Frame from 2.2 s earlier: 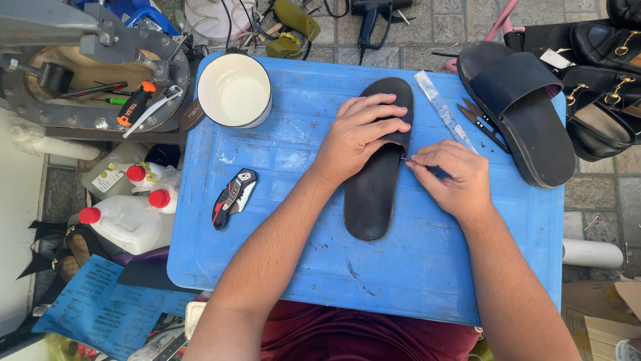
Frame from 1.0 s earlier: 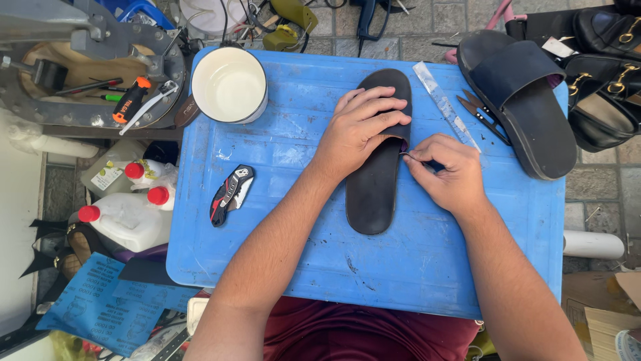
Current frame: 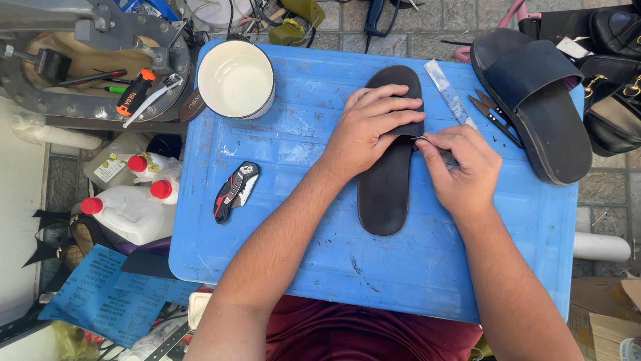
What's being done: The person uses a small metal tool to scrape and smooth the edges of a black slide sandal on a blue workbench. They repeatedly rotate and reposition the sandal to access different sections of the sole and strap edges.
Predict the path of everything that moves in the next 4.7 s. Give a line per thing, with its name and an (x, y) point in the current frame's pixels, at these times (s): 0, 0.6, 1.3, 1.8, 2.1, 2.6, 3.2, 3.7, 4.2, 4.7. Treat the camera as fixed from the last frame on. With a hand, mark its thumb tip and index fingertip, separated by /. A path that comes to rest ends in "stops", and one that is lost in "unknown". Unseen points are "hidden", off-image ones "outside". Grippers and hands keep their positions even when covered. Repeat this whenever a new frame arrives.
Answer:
small folded red-brown sandpaper piece: (420, 138) (420, 135) (453, 136) (410, 134) (413, 124) (406, 126) (395, 148) (386, 167) (403, 166) (414, 137)
left hand: (402, 132)/(421, 117) (401, 128)/(420, 115) (402, 134)/(414, 104) (396, 100)/(378, 97) (396, 103)/(376, 106) (397, 104)/(377, 105) (393, 103)/(379, 97) (394, 102)/(376, 98) (383, 100)/(372, 95) (386, 111)/(387, 85)
right hand: (417, 140)/(429, 137) (413, 139)/(423, 139) (452, 141)/(459, 136) (417, 129)/(417, 125) (420, 110)/(427, 107) (408, 121)/(421, 125) (396, 149)/(408, 142) (387, 171)/(397, 164) (407, 171)/(405, 154) (422, 130)/(437, 127)

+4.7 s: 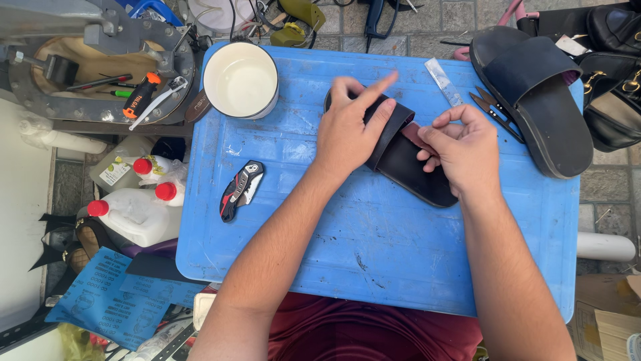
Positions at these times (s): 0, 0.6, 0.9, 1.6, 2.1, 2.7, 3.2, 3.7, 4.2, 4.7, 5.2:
black slide sandal: (392, 146) (391, 145) (390, 147) (390, 150) (392, 150) (394, 145) (397, 148) (389, 145) (387, 145) (391, 148) (372, 169)
small folded red-brown sandpaper piece: (416, 135) (417, 127) (409, 130) (406, 138) (412, 134) (388, 167) (439, 140) (409, 137) (386, 154) (392, 149) (462, 126)
left hand: (388, 109)/(389, 84) (388, 118)/(405, 112) (388, 117)/(404, 113) (389, 122)/(407, 116) (388, 121)/(407, 114) (394, 116)/(405, 110) (391, 106)/(384, 73) (384, 102)/(380, 89) (383, 101)/(380, 90) (382, 100)/(382, 91) (410, 96)/(413, 73)
right hand: (423, 128)/(438, 125) (423, 117)/(452, 106) (416, 119)/(440, 117) (412, 128)/(438, 126) (417, 121)/(443, 129) (385, 175)/(401, 166) (437, 150)/(445, 134) (409, 132)/(428, 127) (389, 157)/(400, 152) (409, 151)/(409, 147) (447, 134)/(467, 116)

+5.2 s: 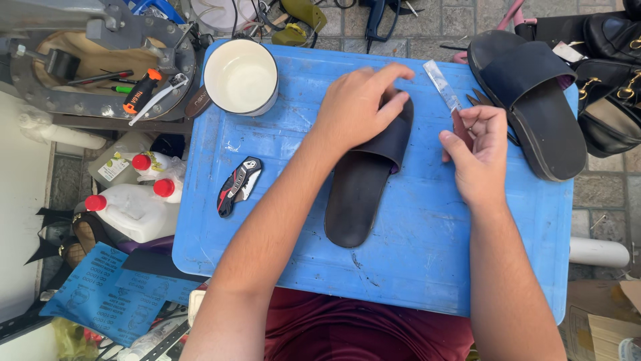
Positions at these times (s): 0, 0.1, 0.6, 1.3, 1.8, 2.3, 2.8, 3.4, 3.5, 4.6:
black slide sandal: (370, 165) (369, 167) (366, 163) (358, 147) (377, 118) (375, 114) (383, 119) (380, 122) (379, 123) (373, 130)
small folded red-brown sandpaper piece: (460, 125) (455, 125) (443, 123) (438, 125) (474, 124) (445, 134) (441, 140) (439, 128) (436, 141) (457, 122)
left hand: (409, 93)/(412, 71) (388, 101)/(386, 90) (377, 229)/(381, 181) (402, 159)/(380, 132) (420, 120)/(411, 96) (419, 93)/(409, 87) (429, 132)/(425, 124) (428, 131)/(423, 123) (429, 133)/(423, 125) (404, 135)/(401, 106)
right hand: (445, 133)/(464, 115) (444, 131)/(459, 118) (444, 127)/(450, 121) (442, 131)/(445, 123) (478, 128)/(485, 121) (443, 136)/(447, 123) (435, 143)/(434, 137) (438, 138)/(435, 125) (434, 147)/(431, 137) (460, 132)/(466, 118)

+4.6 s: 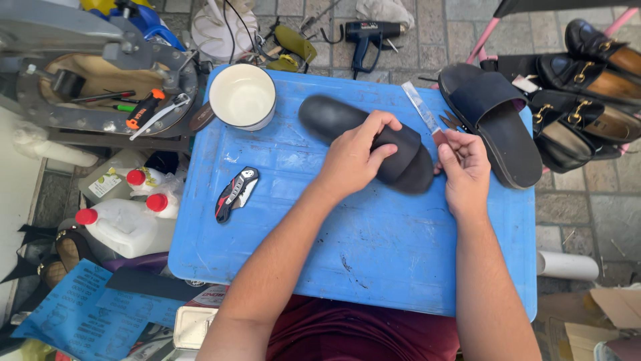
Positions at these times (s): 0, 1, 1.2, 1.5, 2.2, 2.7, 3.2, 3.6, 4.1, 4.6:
black slide sandal: (368, 143) (393, 111) (400, 112) (392, 122) (385, 127) stops
small folded red-brown sandpaper piece: (441, 139) (450, 150) (462, 151) (468, 130) (440, 153) (433, 143) (432, 135) (431, 140) (435, 132) (434, 135)
left hand: (395, 149)/(391, 123) (371, 108)/(357, 111) (395, 121)/(378, 121) (397, 144)/(385, 134) (408, 143)/(408, 128) (412, 148)/(402, 147) stops
right hand: (444, 148)/(448, 137) (454, 146)/(461, 143) (466, 149)/(470, 148) (463, 133)/(469, 134) (437, 156)/(447, 150) (429, 150)/(434, 144) (428, 141)/(432, 143) (428, 146)/(431, 147) (433, 139)/(437, 142) (431, 140)/(436, 142)

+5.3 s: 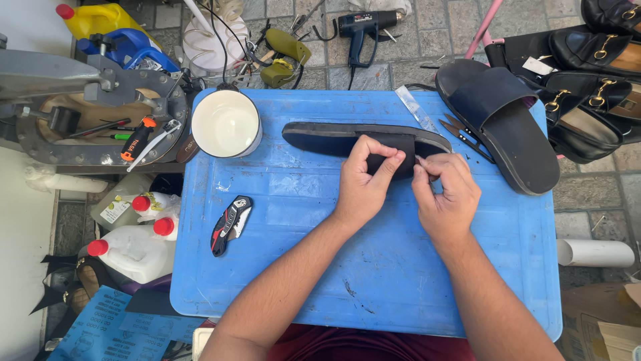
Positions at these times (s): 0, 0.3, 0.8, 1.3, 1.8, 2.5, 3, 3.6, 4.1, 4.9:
black slide sandal: (368, 143) (364, 140) (366, 143) (364, 145) (364, 159) (363, 161) (367, 166) (369, 134) stops
small folded red-brown sandpaper piece: (420, 160) (422, 159) (416, 154) (417, 163) (420, 160) (414, 174) (419, 181) (425, 159) (419, 160) (410, 165)
left hand: (400, 156)/(392, 156) (394, 154)/(384, 152) (396, 162)/(383, 161) (396, 162)/(363, 126) (401, 183)/(371, 140) (397, 192)/(371, 150) (404, 198)/(369, 164) (390, 184)/(394, 105) stops
right hand: (418, 165)/(421, 166) (425, 165)/(426, 163) (412, 163)/(417, 151) (410, 172)/(409, 157) (423, 165)/(421, 157) (420, 184)/(415, 175) (424, 187)/(420, 179) (422, 170)/(423, 155) (417, 172)/(413, 167) (415, 172)/(415, 162)

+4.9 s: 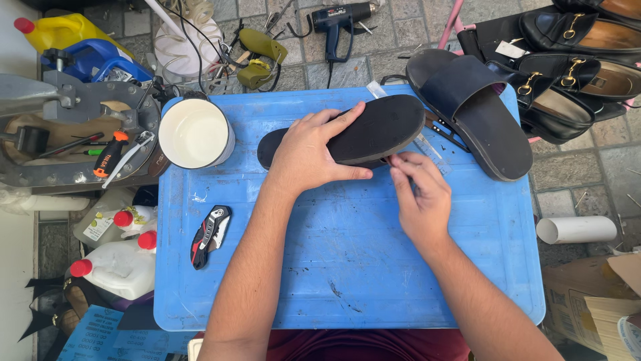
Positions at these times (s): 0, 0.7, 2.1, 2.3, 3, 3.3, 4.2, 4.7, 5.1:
small folded red-brown sandpaper piece: (388, 161) (390, 157) (389, 160) (398, 158) (388, 154) (387, 135) (384, 145) stops
left hand: (368, 183)/(362, 104) (369, 181)/(359, 106) (374, 182)/(362, 105) (369, 181)/(361, 107) (353, 171)/(361, 114) (358, 148)/(357, 107) (376, 160)/(352, 117) stops
right hand: (392, 168)/(391, 159) (394, 166)/(393, 158) (393, 169)/(392, 161) (402, 169)/(400, 159) (385, 158)/(389, 146) (388, 145)/(388, 136) (390, 156)/(389, 145) stops

